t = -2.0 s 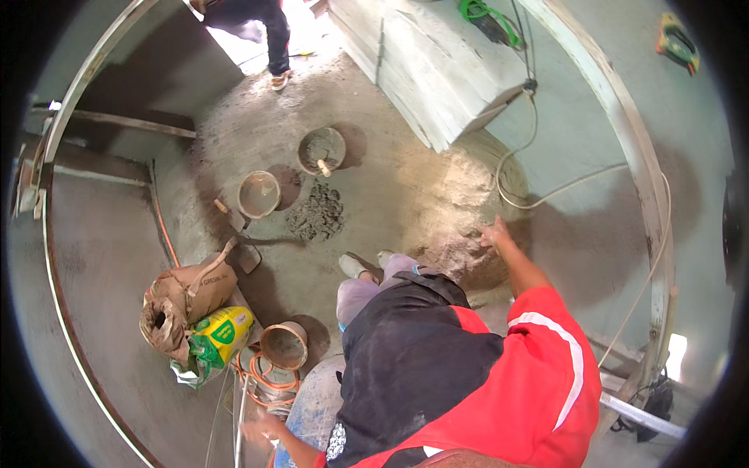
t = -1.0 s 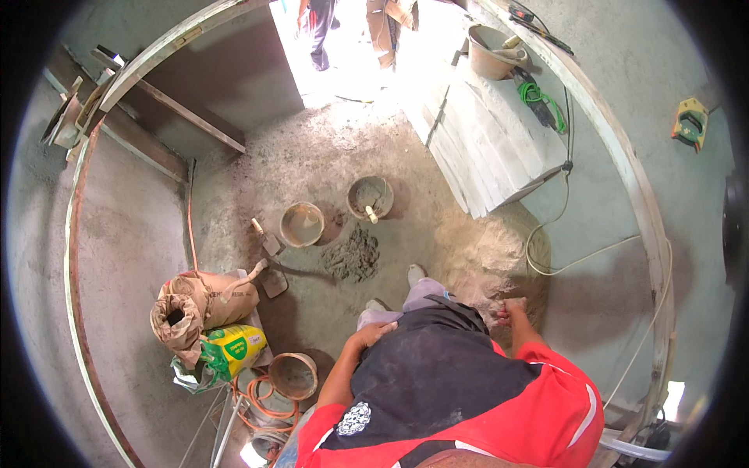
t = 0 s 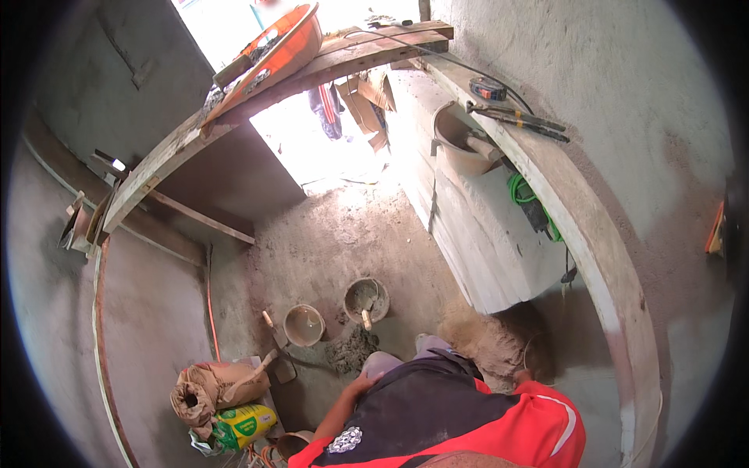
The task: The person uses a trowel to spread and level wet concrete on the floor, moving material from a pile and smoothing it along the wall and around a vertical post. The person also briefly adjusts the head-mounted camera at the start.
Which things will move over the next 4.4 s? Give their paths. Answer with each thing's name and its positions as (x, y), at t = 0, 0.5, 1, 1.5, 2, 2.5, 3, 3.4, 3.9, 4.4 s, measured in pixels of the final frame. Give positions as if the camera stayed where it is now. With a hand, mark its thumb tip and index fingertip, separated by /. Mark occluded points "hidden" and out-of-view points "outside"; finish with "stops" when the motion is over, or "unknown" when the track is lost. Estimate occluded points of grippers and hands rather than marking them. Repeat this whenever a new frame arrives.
left hand: (386, 373)/(371, 370) (389, 353)/(382, 360) (376, 349)/(377, 343) (305, 455)/(319, 456) (253, 430)/(264, 429) (250, 386)/(252, 354) (254, 350)/(236, 333) (298, 368)/(288, 340) (350, 357)/(346, 339) (399, 364)/(386, 366)
right hand: (510, 377)/(511, 377) (479, 343)/(480, 347) (437, 312)/(442, 314) (378, 395)/(372, 408) (318, 391)/(309, 398) (322, 327)/(310, 327) (331, 305)/(311, 304) (357, 308)/(338, 295) (366, 344)/(347, 334) (402, 315)/(406, 316)

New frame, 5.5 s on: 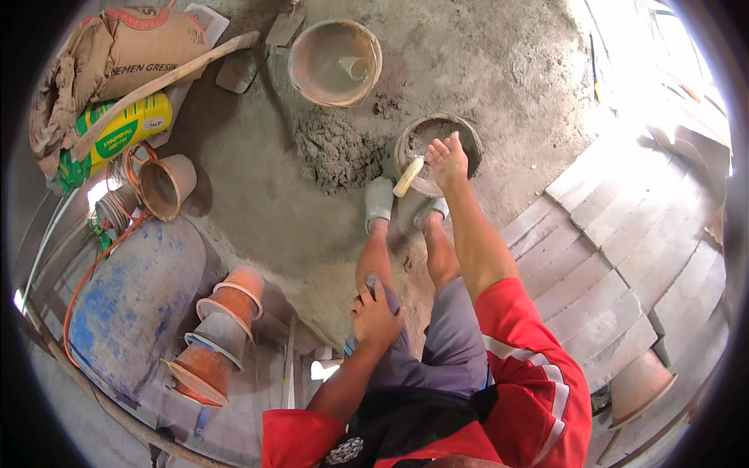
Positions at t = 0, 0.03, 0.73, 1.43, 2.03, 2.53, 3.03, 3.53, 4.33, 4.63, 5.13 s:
mortar bucket with a small trowel in it: (435, 152) (435, 152) (433, 152) (448, 163) (341, 208) (298, 210) (290, 193) (290, 193) hidden hidden hidden
orange bucket of water with a cup: (335, 63) (335, 63) (335, 63) (335, 63) (335, 63) (335, 63) (335, 63) (328, 57) (263, 118) (249, 152) hidden
square-bladed trowel with wooden handle: (288, 23) (288, 23) (288, 23) (288, 23) (288, 23) (288, 23) (288, 23) (286, 15) (579, 49) (554, 31) outside
left hand: (401, 309)/(373, 280) (402, 310)/(374, 282) (404, 311)/(377, 285) (397, 300)/(372, 270) (411, 302)/(382, 280) (420, 270)/(392, 253) (407, 160)/(377, 166) (368, 104)/(373, 105) (217, 179)/(226, 173) (213, 183)/(209, 187) (256, 36)/(237, 35)
right hand: (457, 132)/(446, 134) (454, 129)/(444, 132) (434, 121)/(441, 95) (441, 188)/(450, 191) (331, 255)/(350, 250) (299, 236)/(304, 225) outside outside (593, 89)/(603, 92) (563, 64)/(572, 68) (539, 21)/(545, 21)

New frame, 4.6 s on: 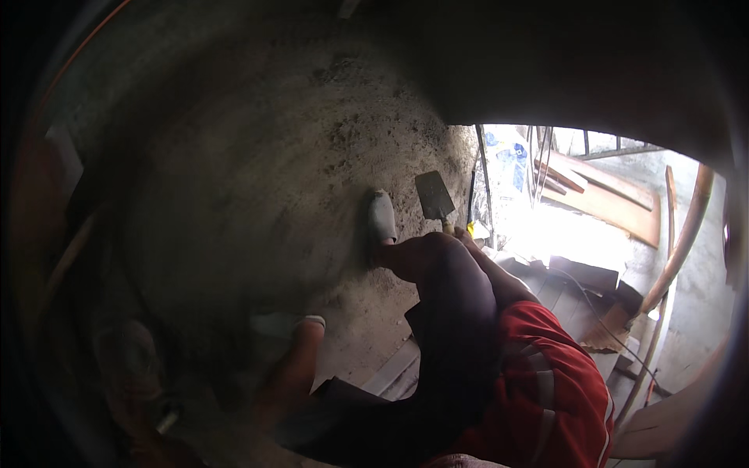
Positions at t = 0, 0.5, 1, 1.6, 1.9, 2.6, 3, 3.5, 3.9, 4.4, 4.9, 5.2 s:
orange bucket of water with a cup: (129, 357) hidden hidden hidden hidden hidden hidden hidden hidden hidden (142, 346) (142, 346)
square-bladed trowel with wooden handle: (438, 204) (437, 153) (494, 193) (486, 243) (493, 201) (494, 167) (468, 180) (444, 155) (452, 121) (424, 103) (431, 78) (427, 75)
left hand: (109, 394)/(105, 392) (109, 287)/(88, 279) (376, 73)/(382, 53) (361, 117)/(367, 97) (335, 122)/(338, 99) (328, 125)/(329, 103) (314, 121)/(312, 102) (318, 118)/(315, 99) (367, 184)/(368, 156) (356, 206)/(348, 174) (360, 209)/(349, 181) (368, 209)/(357, 181)
right hand: (440, 237)/(449, 236) (421, 175)/(427, 173) (471, 203)/(479, 205) (481, 238)/(483, 241) (481, 205)/(485, 206) (469, 182)/(479, 178) (450, 194)/(458, 190) (419, 173)/(430, 170) (434, 142)/(444, 126) (415, 128)/(417, 106) (421, 87)/(425, 71) (419, 86)/(424, 69)

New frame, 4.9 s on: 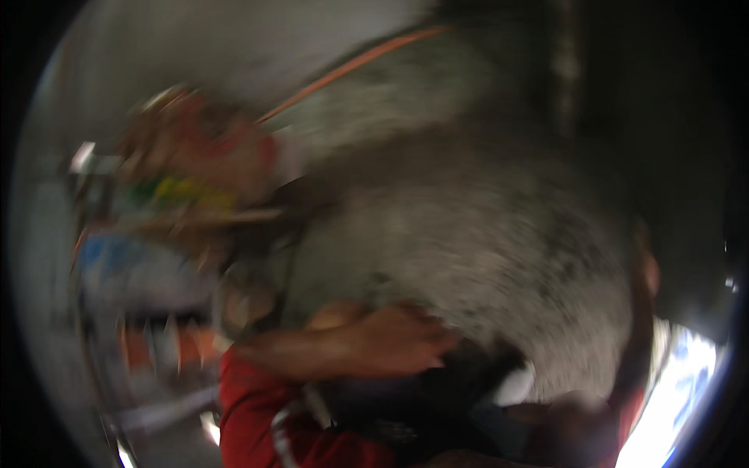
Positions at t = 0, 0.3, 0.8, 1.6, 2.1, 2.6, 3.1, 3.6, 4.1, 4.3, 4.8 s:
square-bladed trowel with wooden handle: (641, 240) (642, 233) (636, 228) (536, 250) (575, 217) (573, 233) (537, 239) (643, 292) (622, 242) (629, 196) (622, 171)
left hand: (429, 367)/(444, 335) (438, 373)/(452, 341) (441, 365)/(462, 335) (431, 381)/(452, 347) (427, 383)/(448, 351) (434, 385)/(458, 354) (400, 395)/(421, 363) (410, 385)/(437, 351) (425, 374)/(449, 344) (420, 370)/(443, 341) (411, 345)/(448, 314)
right hand: (635, 250)/(643, 227) (636, 248)/(645, 223) (633, 245)/(638, 217) (558, 300)/(553, 269) (576, 276)/(587, 252) (577, 289)/(585, 260) (549, 302)/(554, 274) (630, 314)/(647, 295) (611, 275)/(625, 245) (623, 229)/(633, 198) (618, 199)/(625, 175)

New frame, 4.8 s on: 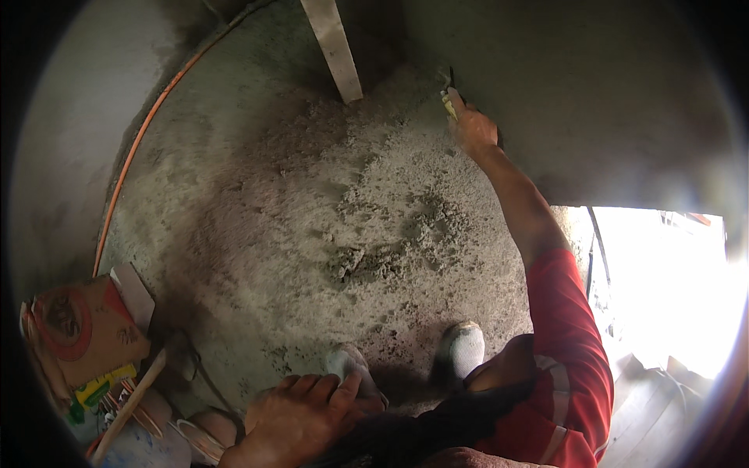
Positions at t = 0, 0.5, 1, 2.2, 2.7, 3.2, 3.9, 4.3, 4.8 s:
square-bladed trowel with wooden handle: (447, 89) (449, 104) (479, 152) (397, 203) (426, 154) (428, 94) (448, 123) (391, 69) (368, 60)
long straightedge bar: (334, 49) (334, 49) (334, 49) (334, 49) (334, 49) (334, 49) outside (239, 5) (238, 13)
left hand: (346, 422)/(352, 378) (348, 418)/(352, 375) (361, 436)/(357, 401) (359, 442)/(362, 412) (351, 356)/(344, 331) (276, 323)/(270, 291) (338, 47)/(327, 42) (264, 61)/(260, 60) (238, 142)/(207, 123)
right hand: (456, 119)/(453, 92) (457, 139)/(448, 106) (485, 181)/(478, 148) (438, 263)/(432, 226) (477, 197)/(461, 155) (443, 143)/(453, 117) (482, 156)/(477, 149) (404, 83)/(407, 84) (376, 71)/(379, 67)

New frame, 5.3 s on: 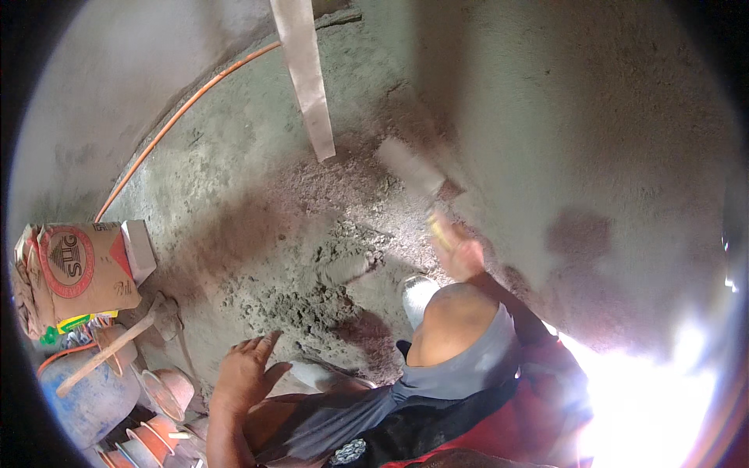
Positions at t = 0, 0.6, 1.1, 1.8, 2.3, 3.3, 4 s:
square-bladed trowel with wooden handle: (418, 179) (421, 95) (418, 79) (407, 72) (394, 64) (426, 124) (383, 48)
left hand: (289, 368)/(273, 332) (281, 396)/(263, 367) (268, 379)/(252, 353) (265, 389)/(244, 365) (257, 377)/(243, 354) (266, 388)/(244, 364) (261, 383)/(245, 362)
right hand: (437, 244)/(438, 213) (417, 127)/(425, 101) (414, 109)/(414, 85) (406, 107)/(406, 80) (392, 87)/(394, 61) (434, 179)/(435, 149) (383, 79)/(388, 56)

